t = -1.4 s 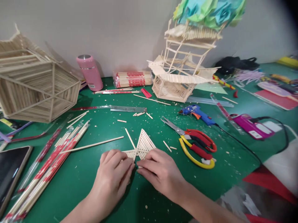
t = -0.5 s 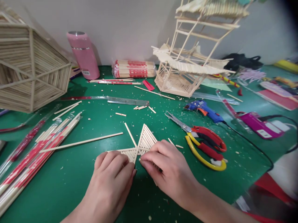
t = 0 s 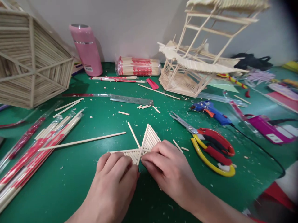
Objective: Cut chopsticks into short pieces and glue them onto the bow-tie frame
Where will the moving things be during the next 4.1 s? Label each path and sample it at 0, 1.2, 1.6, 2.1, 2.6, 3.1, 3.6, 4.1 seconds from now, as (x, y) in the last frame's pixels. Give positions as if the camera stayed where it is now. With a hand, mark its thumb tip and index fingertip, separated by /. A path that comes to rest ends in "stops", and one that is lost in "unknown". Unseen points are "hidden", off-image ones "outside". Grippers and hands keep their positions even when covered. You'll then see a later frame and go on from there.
bow-tie chopstick frame: (141, 151) (141, 149) (142, 149) (141, 149) (141, 149) (142, 149) (148, 151) (148, 152)
left hand: (135, 169)/(142, 170) (134, 168)/(141, 168) (133, 172)/(141, 167) (133, 172)/(141, 168) (134, 172)/(141, 166) (136, 172)/(142, 166) (146, 168)/(147, 166) (157, 174)/(150, 167)
right hand: (146, 160)/(143, 163) (147, 158)/(142, 158) (148, 158)/(145, 162) (146, 156)/(143, 161) (147, 156)/(143, 161) (171, 140)/(167, 137) (168, 144)/(164, 142) (169, 145)/(164, 143)

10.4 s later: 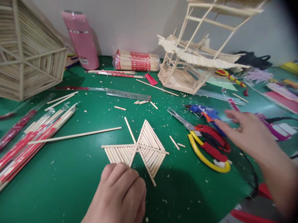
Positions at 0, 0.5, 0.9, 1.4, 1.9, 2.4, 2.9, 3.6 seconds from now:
short chopstick piece: hidden hidden (147, 190) (143, 167) (141, 153) (139, 153) stops
left hand: (138, 184)/(144, 192) (155, 206)/(145, 210) (149, 188)/(145, 201) (131, 177)/(138, 181) (131, 175)/(139, 179) (130, 175)/(139, 179) (131, 176)/(137, 178) (130, 171)/(137, 157)
right hand: (215, 120)/(220, 117) (154, 195)/(154, 209) (152, 199)/(150, 195) (151, 155)/(147, 158) (145, 151)/(141, 155) (144, 153)/(140, 157) (143, 155)/(137, 151) (151, 157)/(153, 158)

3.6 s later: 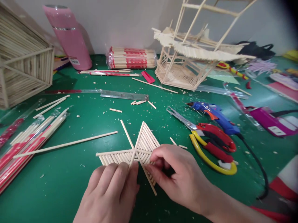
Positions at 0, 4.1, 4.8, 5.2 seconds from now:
right hand: (151, 164)/(153, 165) (144, 160)/(148, 161) (144, 160)/(148, 160) (165, 137)/(165, 147)

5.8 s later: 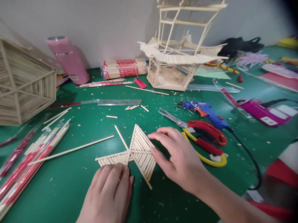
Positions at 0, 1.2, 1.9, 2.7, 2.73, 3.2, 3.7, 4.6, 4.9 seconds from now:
long wooden chopstick: (72, 150) (72, 150) (72, 150) (72, 150) (72, 150) (71, 150) (69, 168) (82, 180) (81, 180)
left hand: (127, 179)/(130, 170) (121, 169)/(131, 156) (122, 184)/(120, 161) (96, 170)/(101, 162) (94, 168)/(98, 161) (92, 142)/(97, 142) (95, 161)/(104, 153) (113, 169)/(119, 164) (113, 169)/(120, 163)
right hand: (154, 148)/(149, 139) (141, 163)/(130, 152) (158, 154)/(153, 134) (189, 146)/(184, 132) (190, 146)/(185, 132) (204, 146)/(199, 135) (192, 147)/(187, 136) (140, 163)/(132, 151) (140, 161)/(132, 154)

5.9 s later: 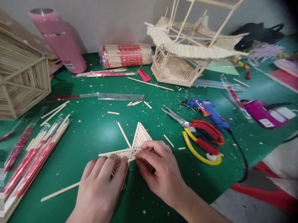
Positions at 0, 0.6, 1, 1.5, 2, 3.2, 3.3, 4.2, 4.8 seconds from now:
long wooden chopstick: (89, 180) (92, 172) (90, 170) (85, 174) (85, 175) (88, 173) (88, 173) (79, 180) (83, 178)
right hand: (142, 159)/(136, 159) (150, 157)/(145, 148) (149, 156)/(143, 148) (148, 157)/(141, 149) (142, 158)/(138, 159) (141, 158)/(137, 159) (141, 158)/(137, 160) (149, 155)/(142, 151) (147, 157)/(141, 154)

